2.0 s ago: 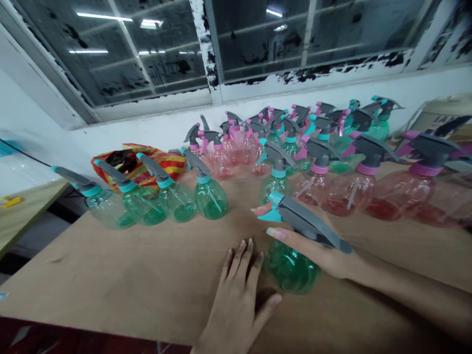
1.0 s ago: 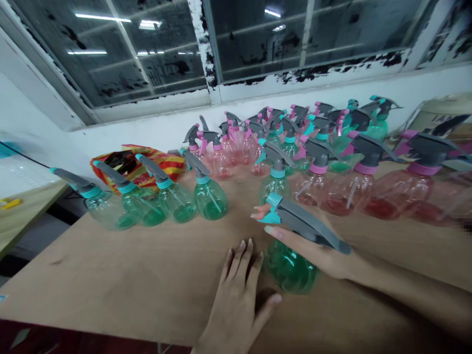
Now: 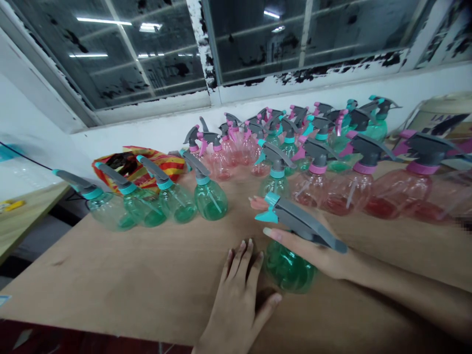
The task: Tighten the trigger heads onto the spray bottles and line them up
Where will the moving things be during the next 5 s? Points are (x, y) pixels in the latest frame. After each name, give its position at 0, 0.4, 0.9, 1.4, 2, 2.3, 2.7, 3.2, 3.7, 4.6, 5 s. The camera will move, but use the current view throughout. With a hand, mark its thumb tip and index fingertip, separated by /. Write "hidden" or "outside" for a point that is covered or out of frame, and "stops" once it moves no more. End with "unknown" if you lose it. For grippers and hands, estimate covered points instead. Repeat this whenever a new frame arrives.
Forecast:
green spray bottle with grey and teal trigger: (293, 246) (292, 246) (295, 252) (295, 258) (283, 244) (252, 217) (243, 199) (240, 189) stops
green spray bottle with grey and teal trigger: (276, 182) (276, 182) (276, 182) (276, 182) (276, 182) (276, 182) (276, 182) (276, 182) (276, 182) (284, 209) (310, 262)
left hand: (274, 294)/(263, 253) (272, 295)/(264, 253) (273, 294)/(263, 254) (275, 294)/(264, 256) (265, 300)/(255, 260) (256, 301)/(248, 261) (257, 305)/(248, 262) (256, 301)/(249, 261) (256, 301)/(250, 262) (265, 301)/(254, 256) (304, 294)/(274, 239)
right hand: (266, 231)/(257, 221) (266, 231)/(256, 220) (264, 244)/(257, 232) (278, 279)/(266, 202) (286, 267)/(290, 227) (250, 234)/(259, 206) (239, 206)/(253, 182) (239, 199)/(250, 175) (292, 195)/(296, 186) (274, 218)/(288, 191) (302, 291)/(300, 250)

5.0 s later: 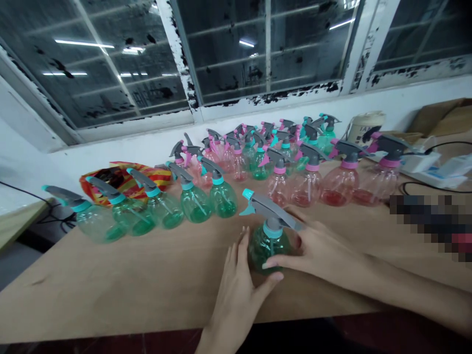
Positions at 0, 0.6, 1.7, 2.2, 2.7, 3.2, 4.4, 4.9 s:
green spray bottle with grey and teal trigger: (271, 239) (278, 235) (264, 221) stops
left hand: (272, 269)/(248, 230) (286, 294)/(258, 234) (262, 277)/(251, 241) (263, 277)/(251, 241) (262, 278)/(251, 240) (263, 277)/(251, 240) stops
right hand: (265, 260)/(266, 233) (264, 221)/(250, 206) (249, 213)/(246, 216) (250, 215)/(239, 209) (248, 211)/(251, 218) (249, 214)/(242, 215) stops

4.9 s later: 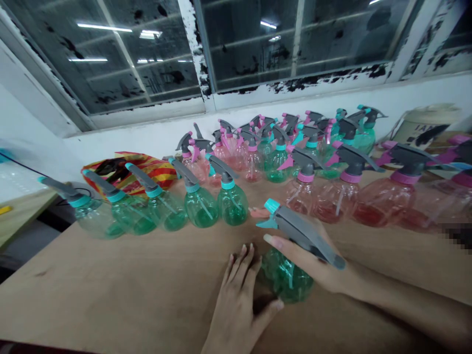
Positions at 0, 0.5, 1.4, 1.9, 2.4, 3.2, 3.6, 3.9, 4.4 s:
green spray bottle with grey and teal trigger: (290, 254) (291, 255) (289, 252) (291, 257) (290, 261) (273, 208) (265, 193) stops
left hand: (275, 300)/(262, 256) (274, 301)/(261, 256) (274, 302)/(262, 258) (276, 302)/(263, 258) (277, 300)/(265, 258) (275, 298)/(266, 260) (272, 296)/(263, 260) (269, 295)/(262, 259) (264, 288)/(261, 256)
right hand: (268, 239)/(261, 236) (268, 235)/(267, 239) (267, 239)/(259, 224) (270, 238)/(270, 244) (275, 270)/(266, 213) (270, 214)/(275, 202) (260, 198)/(266, 188) (267, 198)/(275, 175) (300, 187)/(310, 181)

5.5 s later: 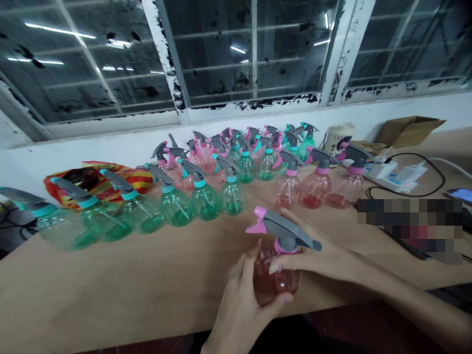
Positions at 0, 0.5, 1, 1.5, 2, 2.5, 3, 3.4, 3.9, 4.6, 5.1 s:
pink spray bottle with grey and pink trigger: (280, 260) (269, 238) (266, 229) (263, 228) (261, 227) (247, 222) stops
left hand: (281, 295)/(262, 243) (258, 288)/(240, 241) (246, 281)/(235, 246) stops
right hand: (269, 264)/(259, 220) (253, 227)/(243, 218) (249, 217)/(252, 221) (251, 219)/(246, 208) (251, 220)/(241, 205) (233, 214)/(232, 213) (232, 215)/(226, 205) (232, 215)/(225, 201) (231, 211)/(236, 216) (232, 213)/(227, 204) (231, 210)/(232, 212)

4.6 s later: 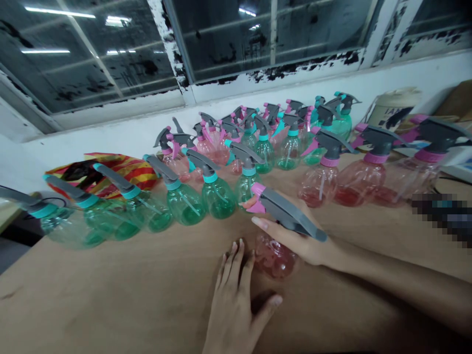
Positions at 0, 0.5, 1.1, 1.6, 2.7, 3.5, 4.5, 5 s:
pink spray bottle with grey and pink trigger: (278, 234) (278, 235) (278, 235) (279, 236) (281, 239) (295, 211) (285, 176) (285, 176)
left hand: (270, 293)/(254, 254) (269, 294)/(255, 254) (269, 294)/(256, 254) (271, 294)/(255, 255) (272, 294)/(256, 255) (268, 290)/(254, 254) (259, 288)/(254, 251) (251, 280)/(252, 249)
right hand: (255, 222)/(247, 209) (252, 218)/(254, 219) (254, 224)/(248, 211) (256, 224)/(249, 211) (253, 250)/(255, 198) (292, 225)/(302, 198) (312, 187)/(314, 174) (316, 173)/(330, 160)

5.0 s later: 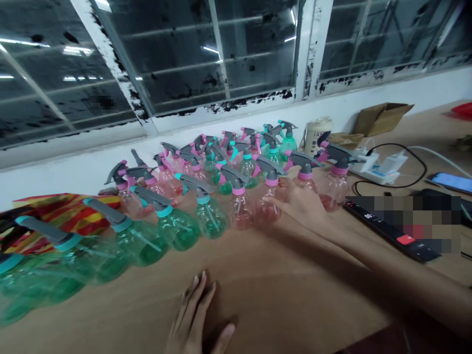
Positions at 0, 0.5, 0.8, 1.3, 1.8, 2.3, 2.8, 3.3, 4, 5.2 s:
pink spray bottle with grey and pink trigger: (270, 194) (278, 231) (252, 271) (221, 300) (210, 297) (210, 290) (208, 288) (211, 288) (211, 284) (213, 290)
right hand: (267, 196)/(278, 182) (273, 240)/(285, 221) (247, 300)/(262, 263) (215, 320)/(207, 249) (197, 276)/(193, 277) (191, 275)/(199, 278) (190, 280)/(187, 272) (191, 281)/(193, 274) (193, 274)/(189, 266) (191, 279)/(202, 281)

